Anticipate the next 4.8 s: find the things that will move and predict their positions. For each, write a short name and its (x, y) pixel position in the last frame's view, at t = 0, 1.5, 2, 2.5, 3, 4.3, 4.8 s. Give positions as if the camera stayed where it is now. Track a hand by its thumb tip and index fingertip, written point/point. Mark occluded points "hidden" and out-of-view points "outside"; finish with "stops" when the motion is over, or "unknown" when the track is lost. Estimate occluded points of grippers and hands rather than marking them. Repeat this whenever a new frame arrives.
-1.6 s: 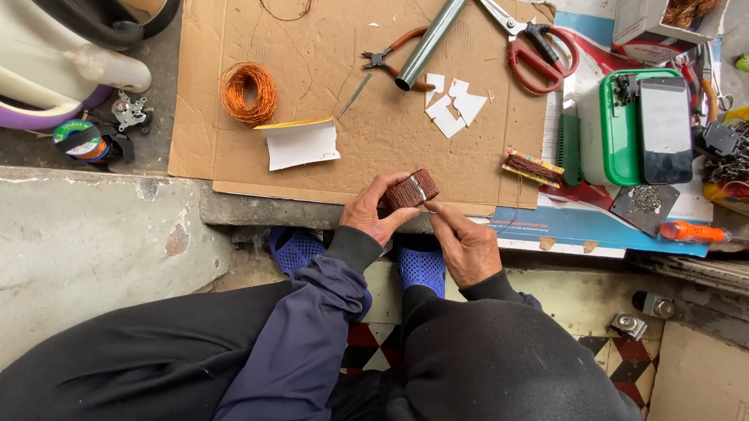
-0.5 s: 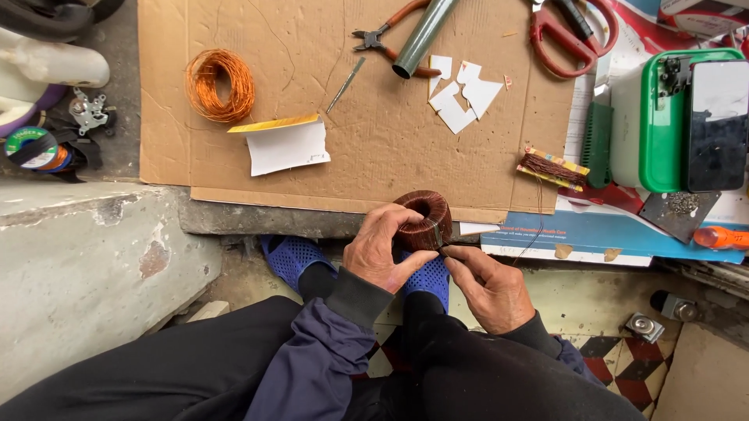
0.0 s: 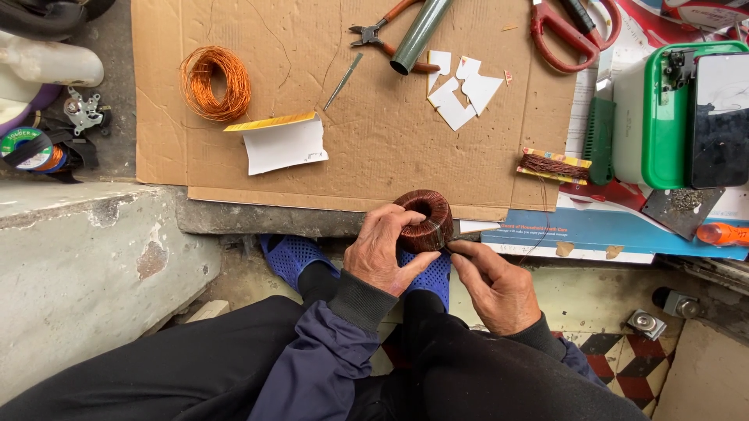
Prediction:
copper-wound toroidal coil: (424, 219) (431, 195) (431, 193) (431, 194) (430, 194) (418, 195) (424, 195)
left hand: (435, 256)/(419, 221) (445, 217)/(435, 203) (445, 216)/(441, 204) (445, 217)/(439, 204) (445, 217)/(434, 205) (434, 213)/(424, 211) (427, 210)/(426, 199)
right hand: (454, 260)/(449, 245) (457, 229)/(457, 213) (456, 232)/(456, 212) (456, 232)/(458, 212) (458, 233)/(456, 214) (458, 241)/(451, 216) (457, 240)/(451, 214)

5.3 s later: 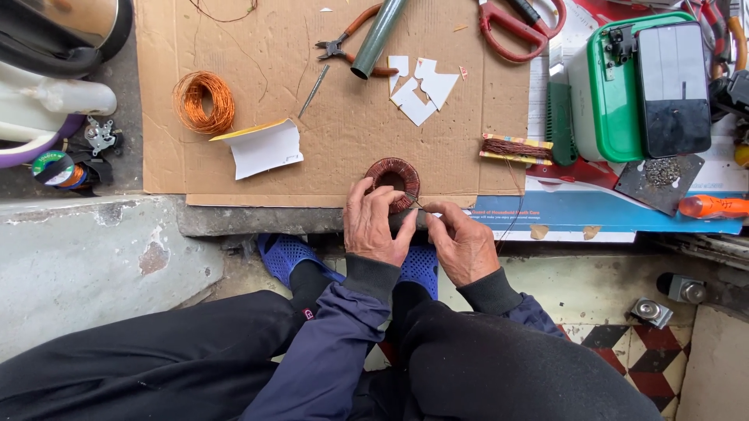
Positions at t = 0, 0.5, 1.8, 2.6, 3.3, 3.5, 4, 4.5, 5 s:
copper-wound toroidal coil: (393, 185) (392, 183) (397, 185) (400, 188) (389, 182) (390, 181) (384, 179) stops
left hand: (417, 210)/(402, 194) (413, 205)/(401, 193) (412, 210)/(403, 199) (403, 196)/(398, 176) (383, 180)/(385, 171) (383, 184)/(385, 171) (395, 199)/(385, 161) stops
right hand: (432, 218)/(424, 207) (431, 218)/(427, 210) (429, 223)/(439, 237) (391, 153)/(391, 150) (369, 136)/(364, 136) (375, 135)/(371, 135) (373, 132)/(373, 133) (360, 161)/(367, 164) (357, 140)/(364, 145)

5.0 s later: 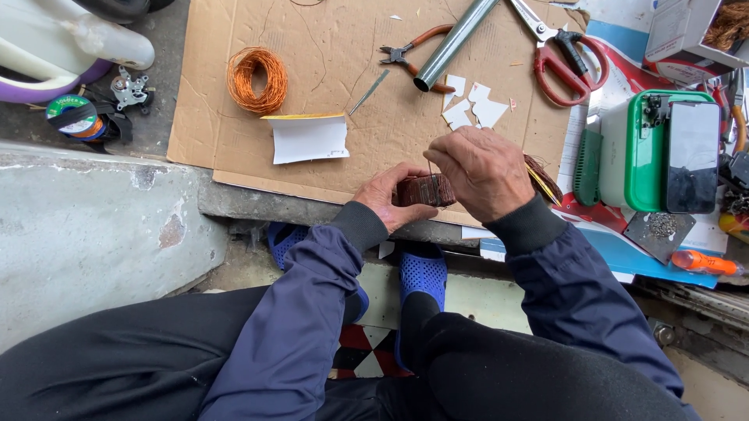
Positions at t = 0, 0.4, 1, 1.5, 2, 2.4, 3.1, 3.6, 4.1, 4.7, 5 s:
yellow shuttle wound with dark copper wire: (542, 181) (542, 181) (542, 181) (542, 181) (542, 181) (542, 181) (542, 181) (542, 181) (542, 181) (521, 169) (473, 163)
left hand: (439, 214)/(430, 177) (439, 215)/(429, 172) (437, 217)/(427, 176) (437, 219)/(429, 176) (438, 218)/(430, 177) (437, 218)/(428, 177) (438, 213)/(427, 176) (438, 181)/(426, 178) (440, 188)/(426, 182) (444, 191)/(405, 183) (445, 205)/(408, 183)
right hand: (430, 148)/(434, 155) (433, 141)/(436, 150) (430, 143)/(431, 146) (428, 147)/(431, 155) (431, 142)/(431, 149) (433, 138)/(433, 145) (427, 147)/(428, 159) (427, 147)/(426, 156) (625, 131)/(600, 139) (522, 183)/(531, 168) (479, 170)/(473, 150)

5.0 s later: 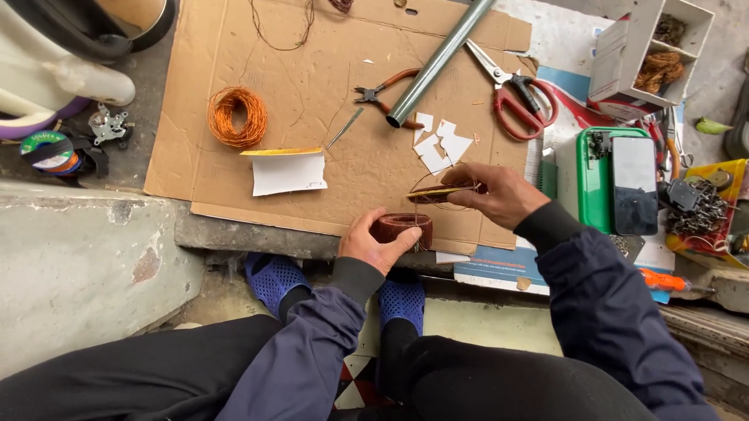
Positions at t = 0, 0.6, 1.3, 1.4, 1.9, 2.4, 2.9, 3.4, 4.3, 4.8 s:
yellow shuttle wound with dark copper wire: (445, 191) (399, 247) (422, 269) (433, 299) (489, 306) (514, 226) stops
left hand: (421, 232)/(386, 212) (416, 221)/(388, 213) (416, 213)/(388, 209) (409, 216)/(387, 210) (421, 219)/(396, 215) (416, 219)/(401, 215) (411, 221)/(390, 203) (411, 219)/(400, 212) (409, 220)/(390, 207) (412, 217)/(398, 211)
right hand: (450, 199)/(444, 179) (388, 199)/(392, 203) (418, 290)/(426, 311) (440, 327)/(433, 315) (496, 334)/(497, 322) (419, 259)/(430, 237) (421, 255)/(415, 255) (412, 260)/(407, 262) (409, 264)/(399, 270) (420, 266)/(415, 262)

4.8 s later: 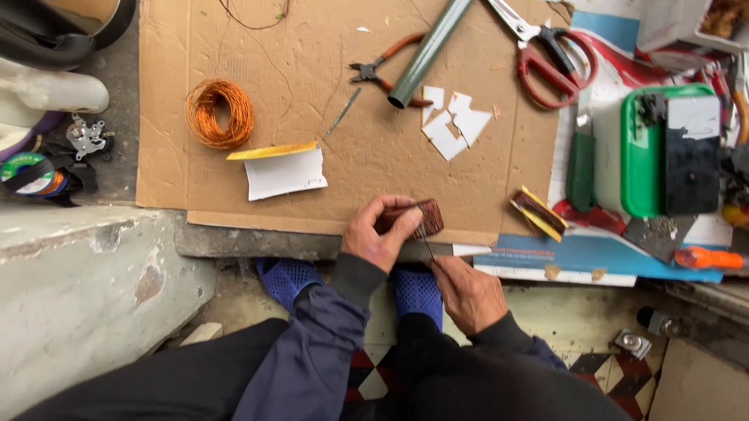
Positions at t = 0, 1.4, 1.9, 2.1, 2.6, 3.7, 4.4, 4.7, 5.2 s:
copper-wound toroidal coil: (414, 221) (419, 215) (421, 213) (422, 213) (427, 212) (411, 227) (415, 223) (417, 223) (412, 219)
left hand: (424, 216)/(409, 207) (429, 205)/(418, 193) (430, 212)/(425, 192) (430, 212)/(426, 191) (435, 201)/(432, 179) (398, 197)/(408, 188) (402, 206)/(401, 184) (415, 210)/(408, 184) (405, 209)/(398, 182)
right hand: (435, 267)/(430, 262) (448, 280)/(448, 261) (456, 253)/(459, 257) (462, 251)/(464, 260) (482, 242)/(480, 241) (472, 229)/(469, 230) (494, 236)/(490, 238) (499, 236)/(496, 238) (487, 239)/(485, 239)

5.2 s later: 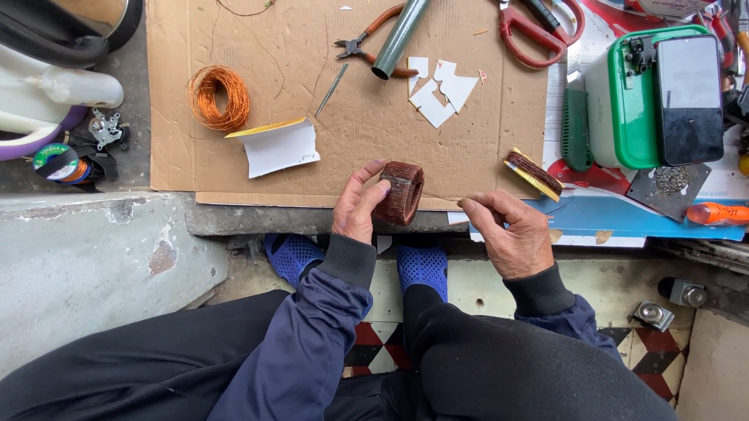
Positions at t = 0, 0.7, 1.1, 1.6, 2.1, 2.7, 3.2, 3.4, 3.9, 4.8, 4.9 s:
copper-wound toroidal coil: (397, 193) (405, 196) stops
left hand: (388, 182)/(381, 158) (409, 193)/(399, 166) (414, 204)/(407, 165) (430, 214)/(415, 159) (428, 216)/(417, 164) (424, 211)/(411, 171) (424, 214)/(416, 173) stops
right hand: (466, 203)/(465, 204) (470, 207)/(465, 208) (452, 212)/(449, 214) (430, 195)/(428, 200) (423, 194)/(423, 199) (430, 185)/(432, 175) (414, 199)/(425, 189) (412, 198)/(431, 189) (418, 184)/(426, 168) (423, 197)/(428, 192) (419, 197)/(427, 195)

